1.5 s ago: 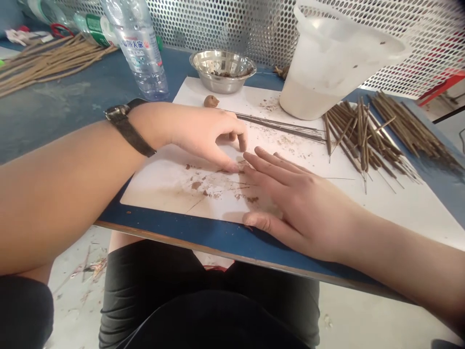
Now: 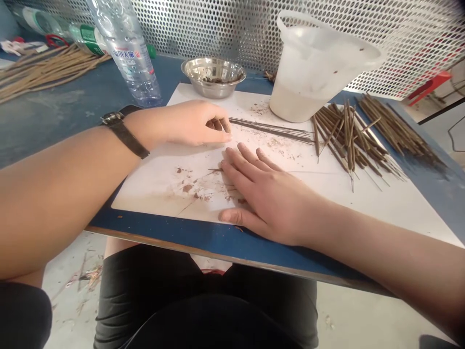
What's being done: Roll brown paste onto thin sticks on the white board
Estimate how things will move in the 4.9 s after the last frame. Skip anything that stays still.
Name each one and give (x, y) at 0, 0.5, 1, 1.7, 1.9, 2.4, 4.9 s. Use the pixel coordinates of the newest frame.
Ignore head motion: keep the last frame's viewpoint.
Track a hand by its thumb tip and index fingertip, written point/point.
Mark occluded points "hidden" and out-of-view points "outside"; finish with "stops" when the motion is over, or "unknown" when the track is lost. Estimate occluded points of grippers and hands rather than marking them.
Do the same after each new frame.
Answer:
thin stick coated with brown paste: (269, 171) (273, 174) (269, 167) (274, 175) (273, 174) (277, 177) hidden
right hand: (215, 227)/(217, 168) (224, 208)/(223, 156) (219, 242)/(222, 173) (228, 252)/(229, 179) (222, 243)/(224, 173) (217, 257)/(224, 182) unknown

